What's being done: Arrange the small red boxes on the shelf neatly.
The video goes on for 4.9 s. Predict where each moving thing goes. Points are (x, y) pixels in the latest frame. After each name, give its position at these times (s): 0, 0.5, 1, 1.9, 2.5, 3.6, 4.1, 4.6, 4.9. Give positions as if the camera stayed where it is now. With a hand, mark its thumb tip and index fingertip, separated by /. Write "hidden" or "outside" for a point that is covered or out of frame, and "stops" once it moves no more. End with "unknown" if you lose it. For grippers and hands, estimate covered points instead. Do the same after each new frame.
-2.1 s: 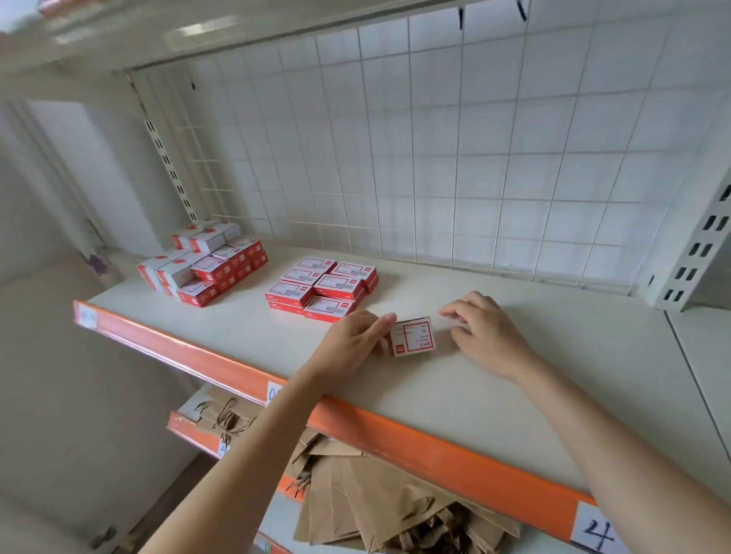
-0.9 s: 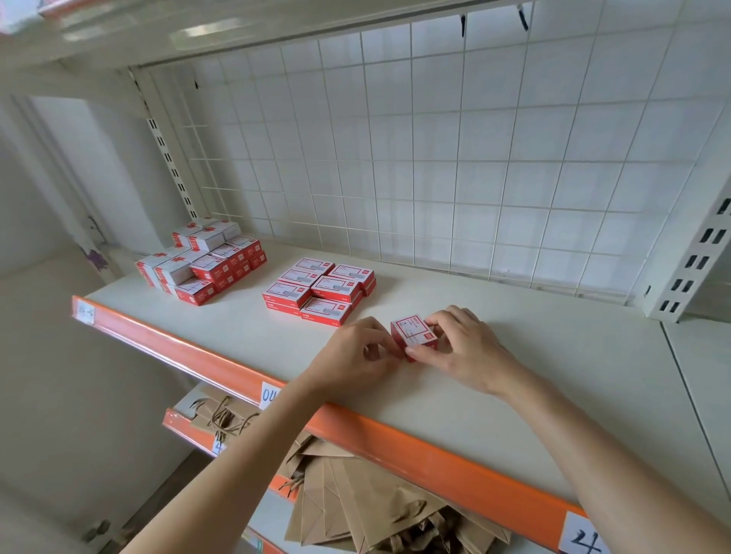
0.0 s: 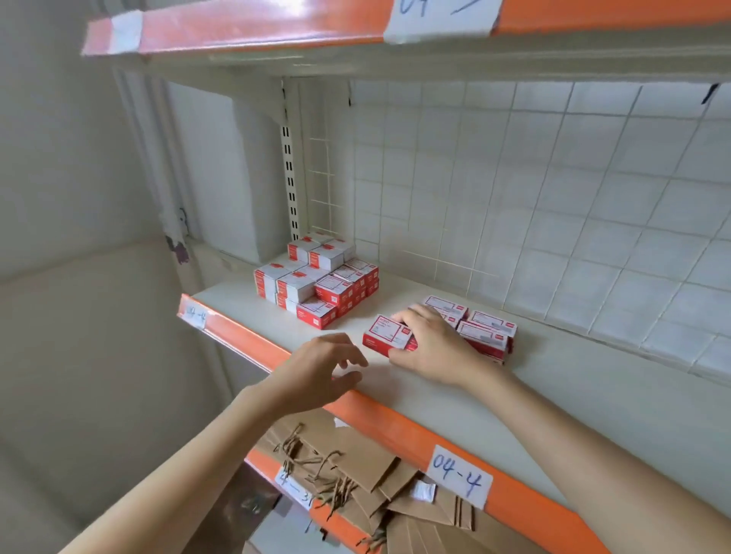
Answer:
small squarish red and white box: (387, 335) (315, 303) stops
flat red and white staple box: hidden hidden hidden hidden hidden hidden hidden outside (601, 446)
left hand: (366, 370)/(374, 360) (305, 339)/(315, 333) (413, 365)/(420, 363) unknown
right hand: (388, 347)/(392, 318) (310, 310)/(321, 285) (442, 355)/(438, 335) unknown

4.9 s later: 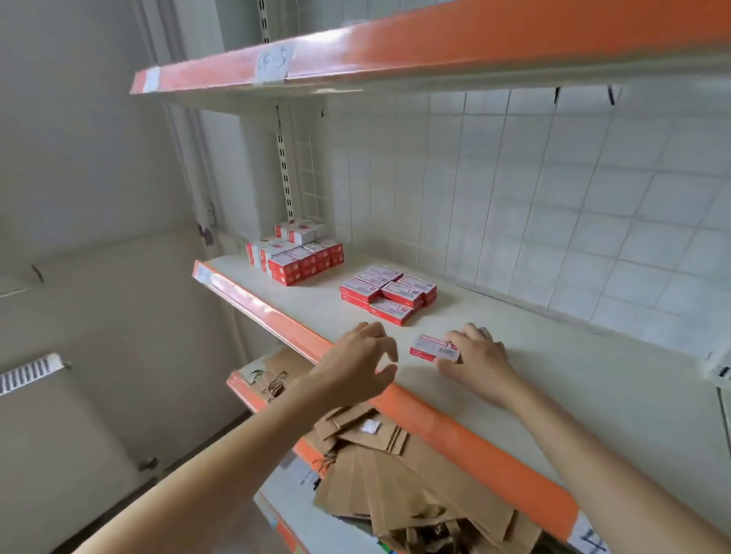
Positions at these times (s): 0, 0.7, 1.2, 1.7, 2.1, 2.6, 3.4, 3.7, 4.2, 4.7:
flat red and white staple box: (435, 350) (434, 347) (440, 341) (443, 344) (428, 331) (392, 301) stops
left hand: (397, 360)/(397, 351) (418, 349)/(426, 332) (429, 344)/(427, 329) (414, 337)/(408, 334) (389, 331)/(392, 330) (366, 298)/(367, 302) (541, 405)/(545, 406) outside outside unknown
right hand: (433, 355)/(439, 340) (476, 331)/(466, 325) (472, 329)/(466, 327) (451, 347)/(445, 321) (423, 339)/(426, 320) (384, 309)/(395, 294) (569, 433)/(590, 412) outside unknown

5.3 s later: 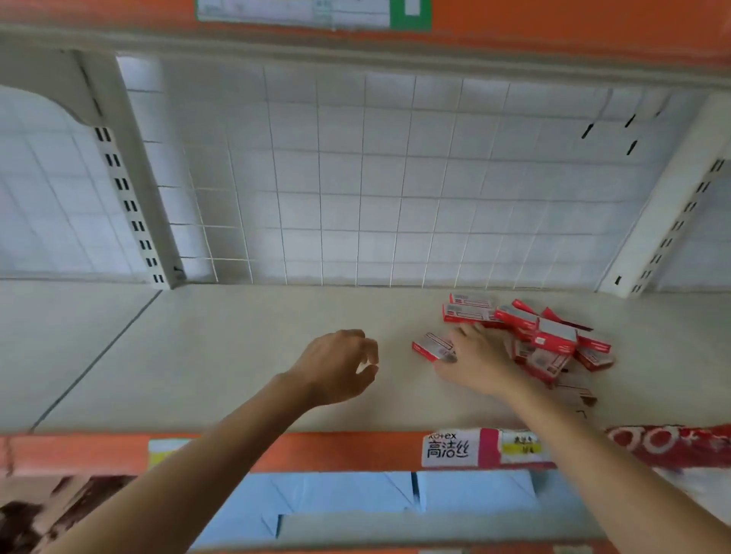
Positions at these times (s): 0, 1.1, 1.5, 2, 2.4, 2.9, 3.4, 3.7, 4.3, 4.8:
flat red and white staple box: (434, 347) outside outside outside outside outside outside outside outside outside
left hand: (378, 358)/(377, 358) outside outside outside outside outside outside outside outside outside
right hand: (431, 354)/(441, 328) outside outside outside outside outside outside outside outside outside

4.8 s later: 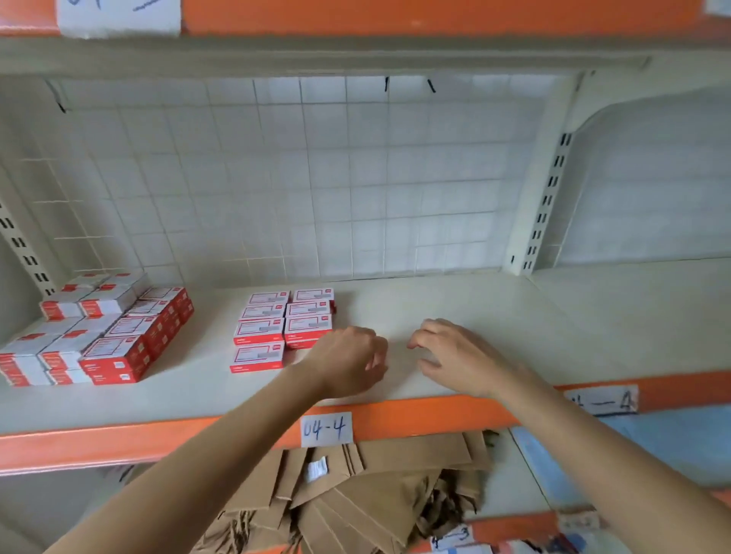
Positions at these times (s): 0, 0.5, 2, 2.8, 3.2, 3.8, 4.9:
flat red and white staple box: hidden hidden outside outside (675, 330) (476, 388) (376, 341)
left hand: (386, 356)/(380, 358) (712, 379)/(699, 379) outside outside (705, 375)/(691, 376) (511, 458)/(506, 465) (365, 337)/(356, 337)
right hand: (415, 349)/(400, 336) outside/(730, 373) outside outside (689, 342)/(656, 317) (492, 401)/(460, 374) (409, 314)/(390, 305)

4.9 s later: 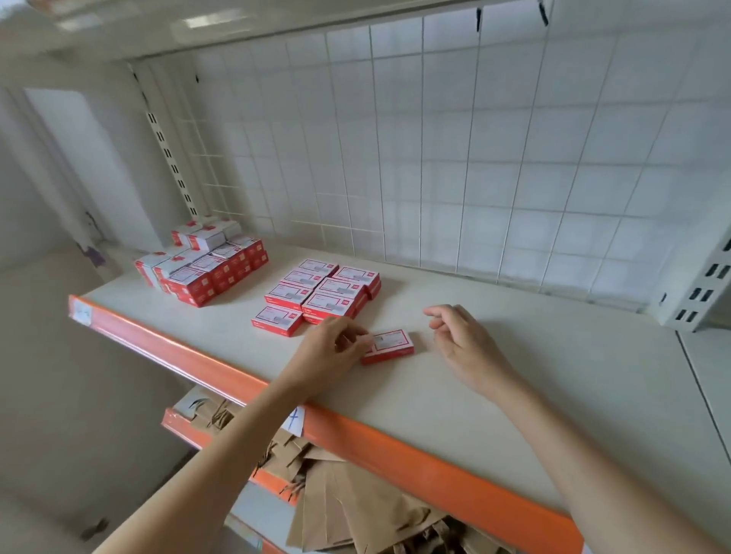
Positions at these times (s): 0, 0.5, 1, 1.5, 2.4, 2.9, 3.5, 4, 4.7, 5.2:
flat red and white staple box: (386, 345) (395, 350) (328, 309) (268, 308) hidden hidden hidden hidden (274, 312) (274, 312)
left hand: (371, 336)/(368, 332) (398, 380)/(374, 360) (300, 348)/(303, 345) (262, 354)/(271, 354) outside unknown
right hand: (439, 327)/(424, 310) (386, 348)/(396, 345) (314, 323)/(334, 295) (278, 321)/(289, 306) outside unknown

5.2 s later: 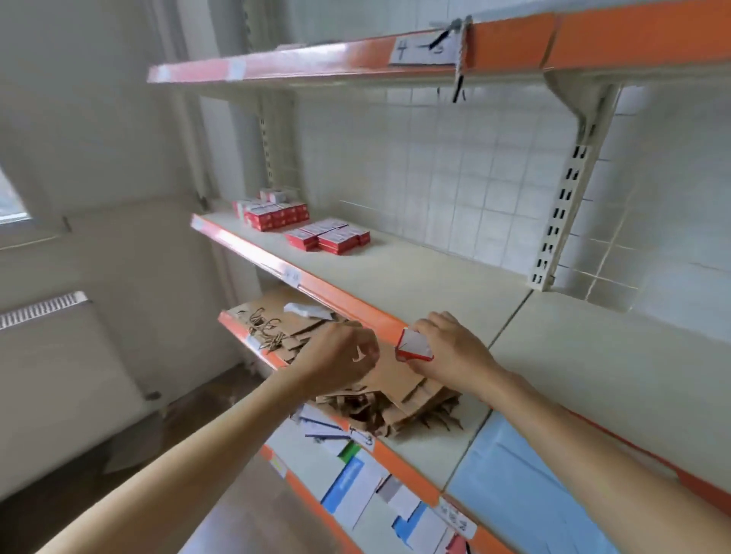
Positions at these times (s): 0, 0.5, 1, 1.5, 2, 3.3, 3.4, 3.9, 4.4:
small squarish red and white box: (415, 345) (334, 271) (351, 263) (352, 256) (351, 252) (338, 224) (327, 221) (297, 198) (294, 197)
left hand: (373, 353)/(374, 356) (294, 294)/(296, 298) (329, 264)/(333, 260) (353, 248)/(344, 262) (349, 244)/(353, 246) (317, 223)/(322, 223) (308, 222)/(313, 222) (266, 204)/(271, 206) (274, 206)/(278, 209)
right hand: (404, 357)/(408, 327) (326, 277)/(333, 259) (344, 272)/(349, 256) (392, 266)/(381, 260) (394, 268)/(384, 260) (332, 229)/(338, 213) (323, 226)/(330, 211) (292, 199)/(301, 191) (297, 199)/(306, 192)

